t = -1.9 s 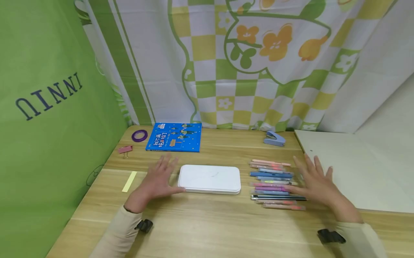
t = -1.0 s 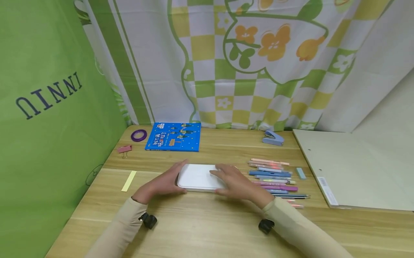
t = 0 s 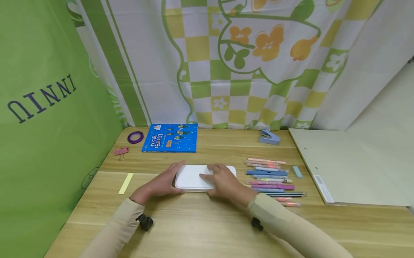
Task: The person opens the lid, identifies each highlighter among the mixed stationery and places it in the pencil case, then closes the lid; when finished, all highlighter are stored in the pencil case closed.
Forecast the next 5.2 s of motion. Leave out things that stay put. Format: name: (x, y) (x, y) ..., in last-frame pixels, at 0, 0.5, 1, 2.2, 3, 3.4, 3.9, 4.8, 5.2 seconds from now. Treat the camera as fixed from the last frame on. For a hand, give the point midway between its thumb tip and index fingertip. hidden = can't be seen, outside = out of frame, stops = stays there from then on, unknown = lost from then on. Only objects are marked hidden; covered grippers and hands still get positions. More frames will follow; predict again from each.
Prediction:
white pencil case: (206, 178) (206, 178) (205, 178) (206, 170) stops
peach highlighter: (267, 161) (267, 161) (267, 161) (267, 161) (267, 161) (267, 161) (265, 160) (218, 166) (206, 176)
right hand: (206, 182) (206, 180) (209, 175) (235, 143) (261, 148) (264, 156) (263, 157) (218, 164) (204, 174)

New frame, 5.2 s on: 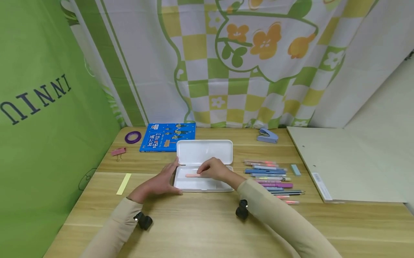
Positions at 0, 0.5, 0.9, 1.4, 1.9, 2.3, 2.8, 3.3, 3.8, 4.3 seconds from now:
tan and orange highlighter: (260, 162) (260, 162) (260, 162) (260, 162) (261, 162) (256, 156) (215, 168) (205, 175) stops
right hand: (202, 174) (207, 170) (241, 156) (265, 157) (264, 159) (260, 155) (222, 166) (211, 173) (212, 171) (241, 155)

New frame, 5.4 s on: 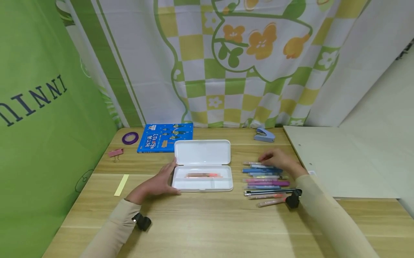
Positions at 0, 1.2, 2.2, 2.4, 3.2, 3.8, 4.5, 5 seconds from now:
tan and coral highlighter: (259, 163) (206, 170) stops
pale blue highlighter: (265, 166) (265, 166) (265, 166) (265, 166) (264, 166) (233, 162) (204, 168) (206, 168)
right hand: (262, 162) (210, 169) (243, 155) (258, 156) (267, 164) (238, 161) (208, 166) (213, 162)

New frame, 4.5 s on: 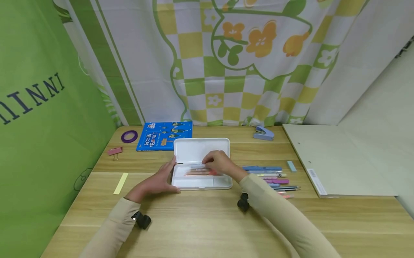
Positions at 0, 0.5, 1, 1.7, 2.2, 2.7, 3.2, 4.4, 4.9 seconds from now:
gray-blue highlighter: (265, 172) (265, 172) (265, 172) (264, 172) (262, 171) (215, 167) (192, 182) stops
right hand: (207, 164) (212, 161) (252, 162) (268, 169) (264, 169) (221, 167) (195, 180) (254, 166) (270, 170)

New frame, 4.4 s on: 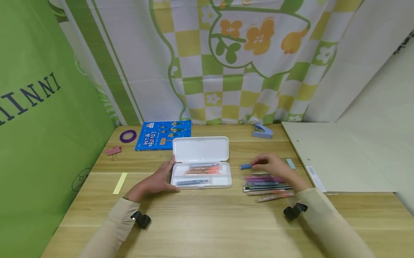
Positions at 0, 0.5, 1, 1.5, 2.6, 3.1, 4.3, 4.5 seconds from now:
yellow highlighter: (268, 173) (268, 173) (267, 173) (217, 177) (194, 179) stops
pink highlighter: (259, 177) (259, 177) (259, 177) (259, 177) (259, 177) (259, 177) (249, 171) (227, 170)
right hand: (253, 165) (269, 169) (267, 169) (219, 175) (206, 174) (256, 170) (253, 169) (234, 169)

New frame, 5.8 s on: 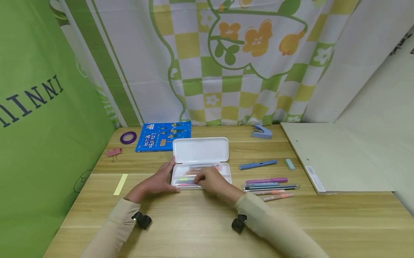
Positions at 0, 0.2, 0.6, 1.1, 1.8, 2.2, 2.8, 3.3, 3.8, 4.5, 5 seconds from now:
tan highlighter with peach cap: (276, 197) (276, 197) (276, 197) (276, 197) (274, 197) (265, 191) (211, 167) (202, 172) stops
tan highlighter with coral cap: (267, 192) (267, 192) (267, 192) (267, 192) (267, 192) (267, 192) (267, 192) (267, 192) (267, 192) (267, 192) (259, 189)
magenta pen: (267, 181) (267, 181) (267, 181) (267, 181) (265, 176) (263, 173) stops
right hand: (200, 182) (201, 181) (229, 173) (269, 191) (268, 195) (261, 189) (209, 165) (199, 170) (233, 161) (264, 181) (263, 187)

